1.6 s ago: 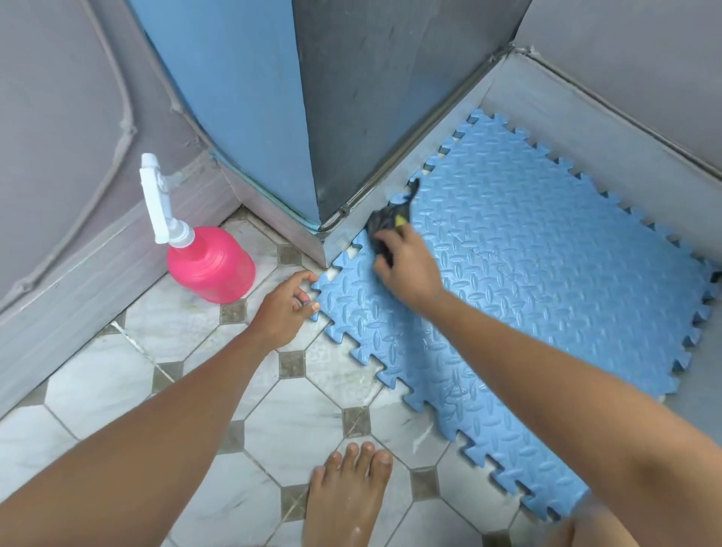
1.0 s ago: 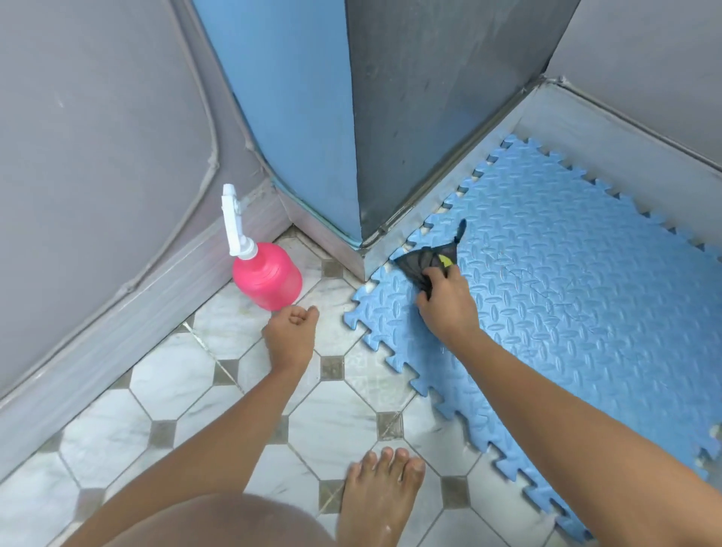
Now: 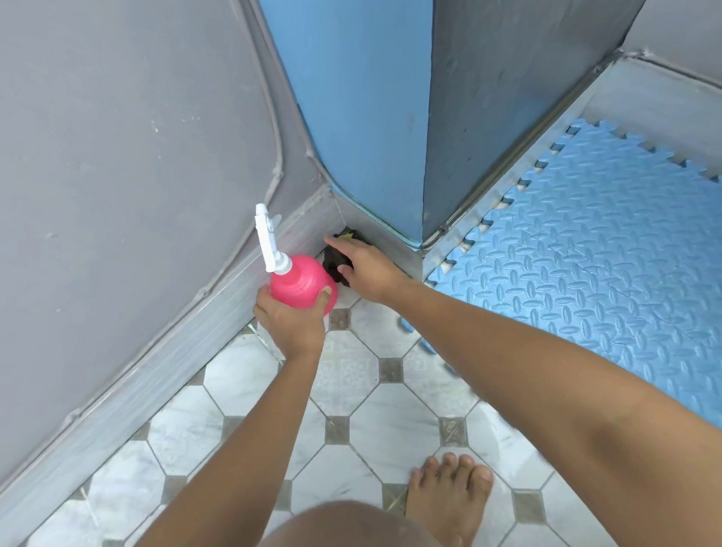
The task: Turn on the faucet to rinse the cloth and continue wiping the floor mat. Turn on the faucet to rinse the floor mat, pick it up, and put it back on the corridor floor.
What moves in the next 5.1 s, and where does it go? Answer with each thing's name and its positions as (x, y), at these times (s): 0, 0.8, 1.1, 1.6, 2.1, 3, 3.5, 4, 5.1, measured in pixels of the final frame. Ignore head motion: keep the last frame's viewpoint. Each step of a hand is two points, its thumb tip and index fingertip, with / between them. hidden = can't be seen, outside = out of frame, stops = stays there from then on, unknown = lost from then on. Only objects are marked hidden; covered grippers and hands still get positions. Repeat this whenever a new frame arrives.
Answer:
blue foam floor mat: (598, 288) (667, 326) outside outside outside outside outside outside outside
black cloth: (341, 253) (354, 262) stops
left hand: (330, 291)/(275, 288) (477, 290)/(427, 280) (553, 178)/(502, 230) (706, 125)/(605, 145) outside outside outside outside outside
right hand: (347, 269)/(332, 239) (554, 292)/(535, 270) (591, 230)/(588, 224) outside unknown

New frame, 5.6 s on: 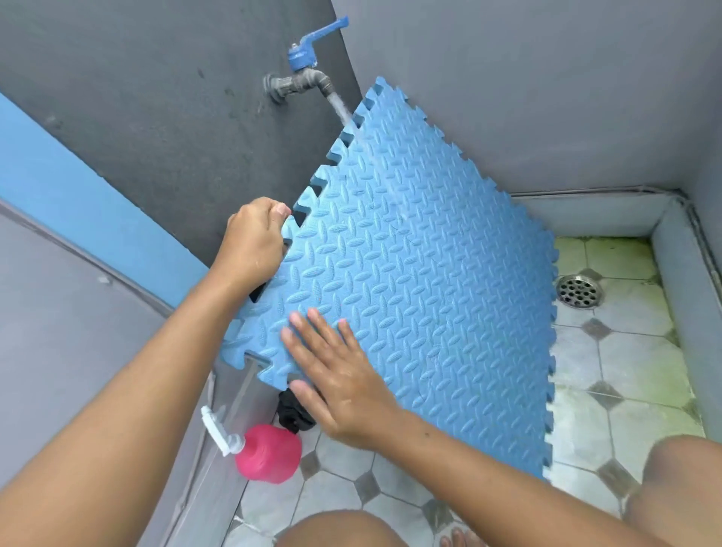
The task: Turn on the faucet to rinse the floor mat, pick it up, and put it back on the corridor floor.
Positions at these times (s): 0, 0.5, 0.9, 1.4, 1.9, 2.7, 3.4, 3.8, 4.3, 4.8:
blue foam floor mat: (412, 282) (411, 291) (389, 314) (368, 290) (383, 289) (413, 306) (424, 318) (426, 320) (469, 474) outside
blue faucet handle: (316, 38) (316, 38) (316, 38) (316, 38) (316, 38) (314, 41) (305, 49) (312, 50) (312, 50) hidden
left hand: (282, 200)/(288, 221) (344, 227)/(310, 229) (313, 237)/(283, 239) (293, 204)/(288, 224) (291, 204)/(289, 225) (297, 206)/(293, 235) (299, 195)/(292, 224) (264, 174)/(260, 204) (21, 505)/(31, 456) unknown
right hand: (302, 374)/(295, 325) (389, 253)/(393, 223) (403, 161)/(409, 154) (343, 205)/(350, 178) (500, 341)/(513, 337) (331, 25)/(344, 81) (305, 23)/(320, 66) (425, 103)/(387, 101) (476, 199)/(432, 204) unknown

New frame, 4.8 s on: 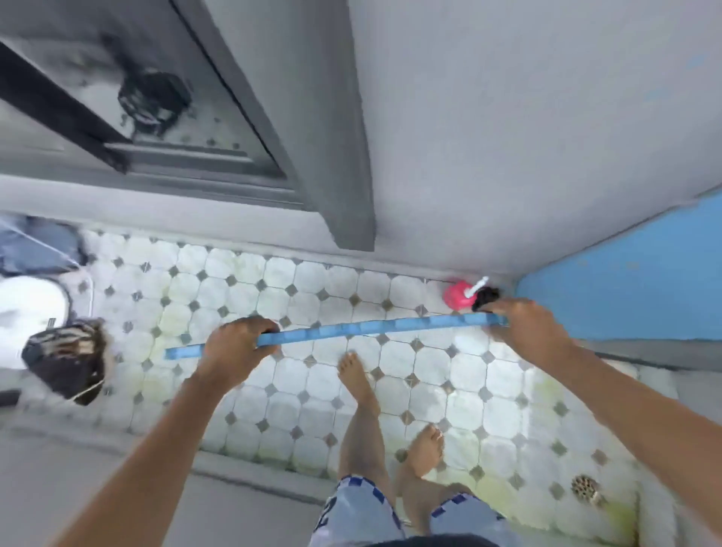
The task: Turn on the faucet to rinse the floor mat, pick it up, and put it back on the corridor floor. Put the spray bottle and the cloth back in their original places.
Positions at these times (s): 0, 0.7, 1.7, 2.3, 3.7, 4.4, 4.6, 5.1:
blue foam floor mat: (344, 329) (273, 358) (274, 349) (258, 351) (258, 351) (258, 351) (258, 351) hidden
black cloth: (486, 298) (486, 298) (486, 298) (486, 298) (480, 296) (516, 327) (606, 360) outside
pink spray bottle: (460, 294) (460, 294) (460, 294) (460, 294) (462, 293) (467, 314) (537, 337) outside
left hand: (275, 350)/(275, 340) (163, 422)/(157, 418) (161, 397)/(149, 398) (252, 363)/(242, 359) (464, 299)/(460, 286) (476, 319)/(477, 301) (557, 342)/(573, 327) outside
right hand: (490, 334)/(484, 318) (236, 277)/(230, 270) (205, 275)/(206, 257) (326, 340)/(329, 344) (474, 305)/(491, 298) (525, 328)/(527, 326) (624, 371)/(624, 366) unknown

